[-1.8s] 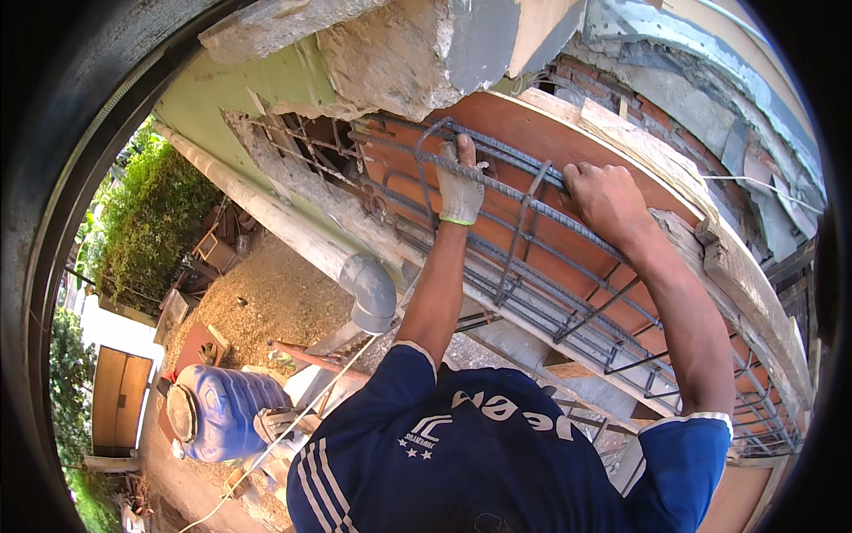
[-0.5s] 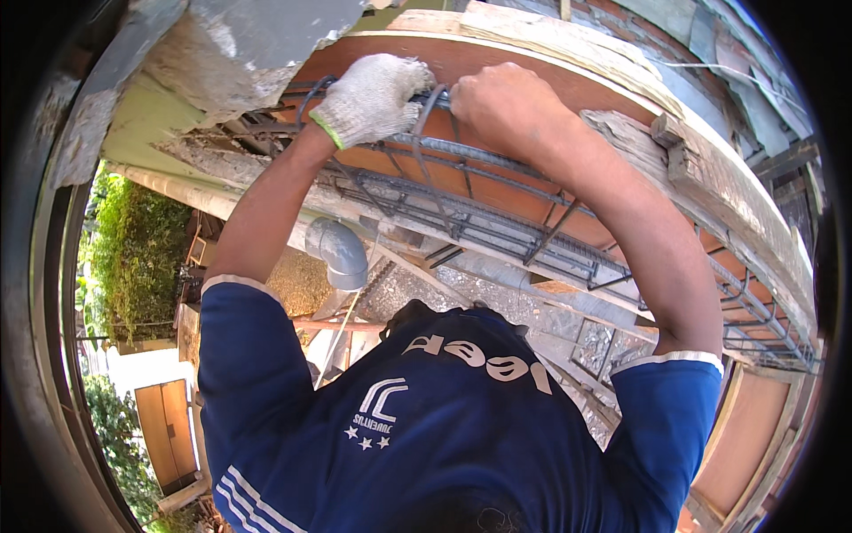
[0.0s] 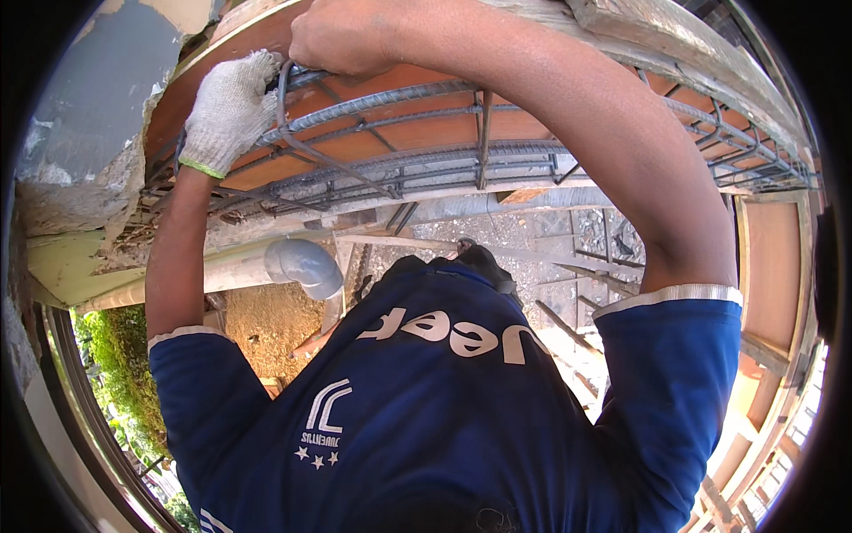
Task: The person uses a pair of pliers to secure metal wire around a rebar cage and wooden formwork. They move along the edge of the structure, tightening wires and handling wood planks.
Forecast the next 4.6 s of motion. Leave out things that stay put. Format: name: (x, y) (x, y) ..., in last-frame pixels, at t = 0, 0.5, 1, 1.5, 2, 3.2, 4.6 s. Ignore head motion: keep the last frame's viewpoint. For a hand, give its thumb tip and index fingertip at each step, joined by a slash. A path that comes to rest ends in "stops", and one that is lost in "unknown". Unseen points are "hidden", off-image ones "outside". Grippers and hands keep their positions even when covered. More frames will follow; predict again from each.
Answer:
long squared wooden beam: (712, 60) (712, 60) (712, 60) (712, 60) (712, 60) (782, 273) hidden
left hand: (304, 91)/(276, 75) (258, 61)/(260, 79) (260, 72)/(250, 71) (272, 101)/(267, 79) (276, 111)/(268, 87) (270, 100)/(261, 91) (246, 133)/(239, 107)
right hand: (324, 59)/(328, 56) (454, 239)/(465, 221) (509, 297)/(514, 297) (625, 202)/(622, 185) (656, 81)/(711, 27) (803, 280)/(794, 260) unknown

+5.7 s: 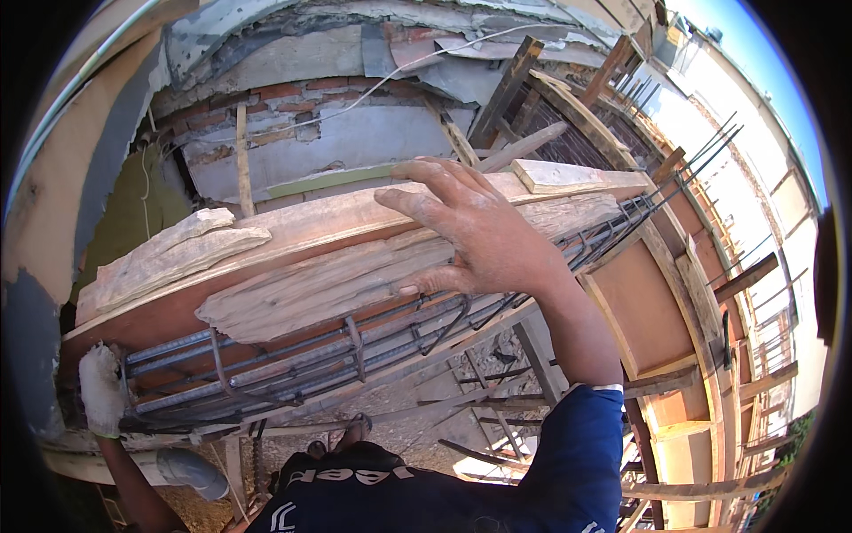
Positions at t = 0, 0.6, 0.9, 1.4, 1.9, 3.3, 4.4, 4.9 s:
long squared wooden beam: (520, 148) (520, 148) (520, 148) (520, 148) (520, 148) (457, 170) (482, 65) (621, 167)
left hand: (123, 380)/(110, 351) (118, 363)/(115, 340) (127, 375)/(115, 346) (115, 407)/(101, 384) (112, 412)/(94, 381) (117, 417)/(98, 391) (132, 390)/(120, 365) (125, 386)/(119, 369)
right hand: (416, 286)/(397, 190) (378, 275)/(364, 201) (375, 314)/(376, 228) (384, 361)/(388, 291) (412, 138)/(410, 113) (406, 221)/(392, 222) (476, 75)/(489, 70) (754, 167)/(748, 178)

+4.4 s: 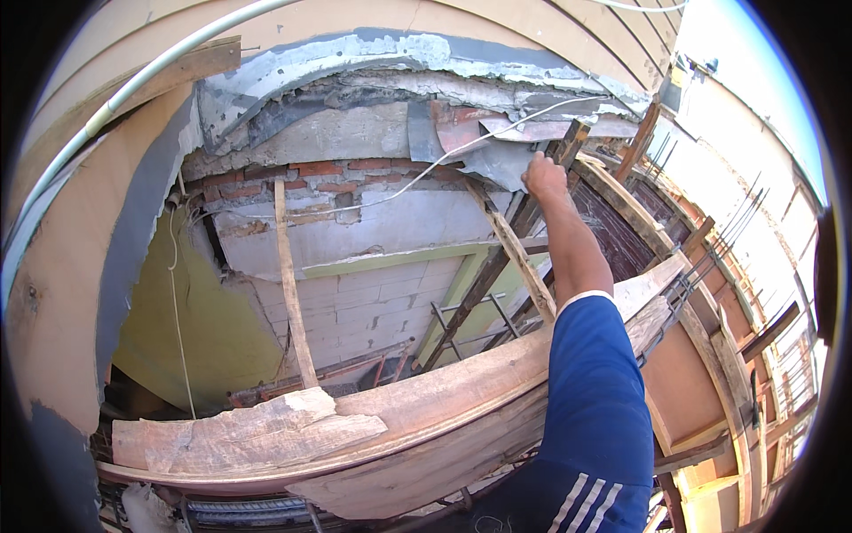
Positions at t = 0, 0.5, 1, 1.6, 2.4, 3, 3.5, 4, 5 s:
long squared wooden beam: (546, 163) (676, 269) (668, 330) (684, 359) (668, 255) (696, 296) stops
weathered splintered flat plank: (506, 433) (506, 433) (506, 433) (506, 433) (506, 433) (506, 433) (553, 414) (567, 439) (704, 515)
left hand: (179, 510)/(162, 483) (171, 506)/(161, 489) (146, 453)/(144, 451) (150, 463)/(145, 447) (157, 467)/(148, 444) (164, 483)/(154, 458) (167, 481)/(156, 459) (169, 478)/(158, 461) (170, 467)/(157, 450)
right hand: (537, 172)/(549, 165) (792, 258)/(785, 265) (650, 466)/(654, 460) (607, 461)/(613, 424) (666, 287)/(679, 274) (502, 460)/(509, 413) (535, 420)/(521, 393) (537, 448)/(529, 427) unknown

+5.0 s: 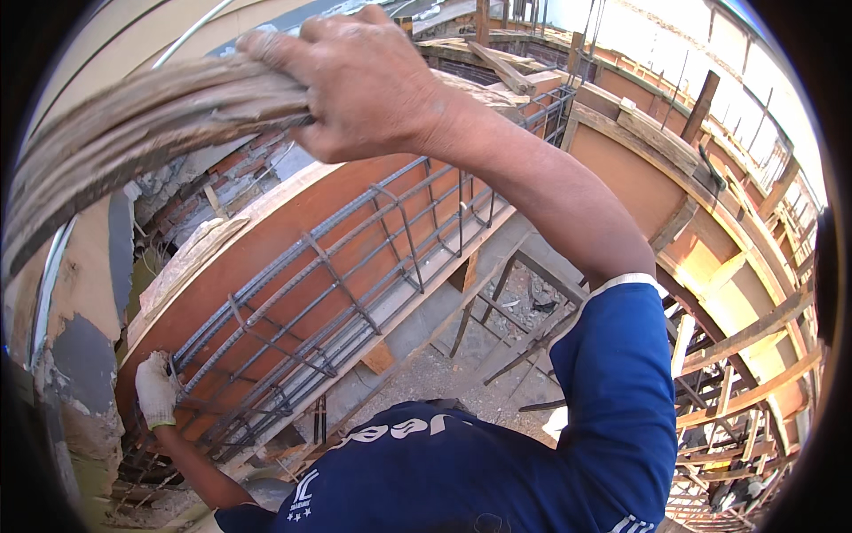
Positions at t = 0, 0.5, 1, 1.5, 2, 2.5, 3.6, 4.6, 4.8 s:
weathered splintered flat plank: (300, 96) (435, 35) (491, 22) (478, 38) (492, 46) (492, 45) (491, 70) stops
left hand: (176, 378)/(164, 364) (177, 381)/(166, 367) (175, 389)/(165, 371) (173, 390)/(162, 374) (177, 392)/(165, 377) (172, 418)/(156, 396) (151, 399)/(160, 400) (119, 372)/(124, 373) (114, 388)/(124, 389)

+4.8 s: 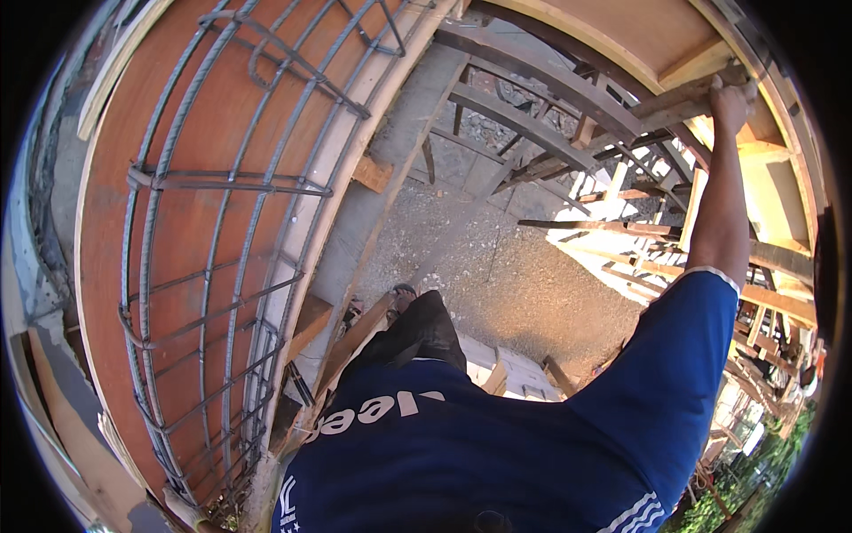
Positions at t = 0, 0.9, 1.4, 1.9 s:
left hand: (160, 477)/(164, 467) (180, 484)/(174, 476) (154, 498)/(149, 499) (143, 312)/(141, 310)

